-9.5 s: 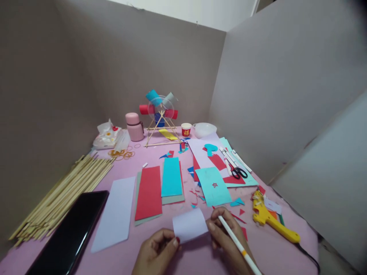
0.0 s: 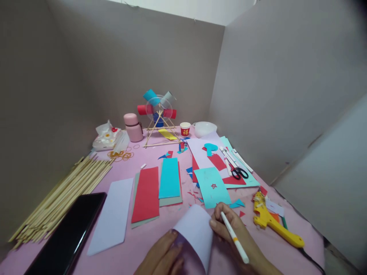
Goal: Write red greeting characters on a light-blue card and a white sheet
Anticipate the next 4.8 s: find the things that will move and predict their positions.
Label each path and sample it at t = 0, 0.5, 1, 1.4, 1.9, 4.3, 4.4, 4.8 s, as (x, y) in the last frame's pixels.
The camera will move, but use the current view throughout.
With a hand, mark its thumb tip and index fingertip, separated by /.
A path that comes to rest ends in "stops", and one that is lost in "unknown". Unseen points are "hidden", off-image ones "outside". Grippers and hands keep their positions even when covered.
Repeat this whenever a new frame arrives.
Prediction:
white paper sheet: (196, 231) (194, 259) (195, 254) (218, 232) stops
white marker with red tip: (233, 235) (225, 243) (227, 238) (222, 231) (214, 258) (249, 247) (242, 263) (215, 272)
light-blue card with red star: (213, 187) (213, 187) (213, 187) (213, 187) (213, 187) (198, 230) (197, 243) (195, 242)
right hand: (209, 223)/(219, 222) (213, 230)/(215, 232) (203, 224)/(200, 236) (199, 223)/(202, 231) (192, 247)/(196, 254) (221, 230)/(233, 231) (218, 246)/(229, 249) (198, 255)/(196, 260)

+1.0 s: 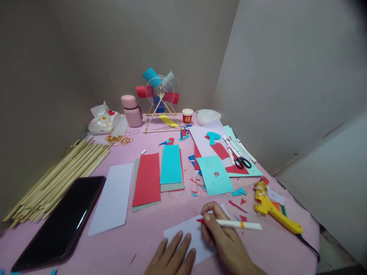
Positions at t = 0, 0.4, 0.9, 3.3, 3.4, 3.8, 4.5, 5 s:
white paper sheet: (196, 237) (219, 218) stops
white marker with red tip: (231, 224) (224, 217) (216, 241) (252, 233) (243, 246) (217, 254) (214, 262) (215, 260)
light-blue card with red star: (215, 175) (215, 175) (215, 175) (200, 215) (198, 227) (195, 226) stops
left hand: (190, 272)/(195, 252) (190, 257)/(192, 237) (175, 255)/(180, 244) unknown
right hand: (206, 210)/(202, 221) (201, 209)/(203, 216) (193, 230)/(196, 237) (223, 216)/(235, 217) (218, 230)/(229, 233) (199, 239)/(197, 243) (202, 253)/(200, 263) (200, 248)/(198, 256)

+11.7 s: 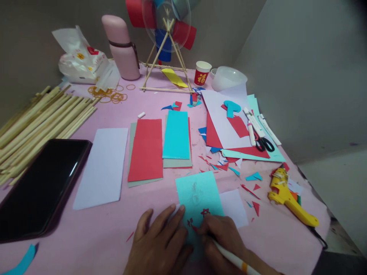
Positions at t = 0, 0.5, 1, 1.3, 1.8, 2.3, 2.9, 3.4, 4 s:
white marker with red tip: (228, 255) (229, 252) (229, 254) (229, 254) (234, 250) (239, 251) (232, 251) stops
left hand: (191, 241)/(189, 234) (190, 242)/(189, 235) (191, 242)/(189, 235) (190, 242)/(189, 234) (190, 241)/(188, 234) (188, 242)/(189, 235) (188, 244)/(194, 231) (183, 243)/(193, 232) (184, 243)/(193, 231)
right hand: (208, 237)/(203, 243) (209, 234)/(204, 240) (208, 236)/(205, 244) (207, 237)/(205, 242) (211, 232)/(209, 239) (212, 233)/(213, 238) (213, 233)/(209, 240) (213, 237)/(211, 245) (214, 233)/(211, 239)

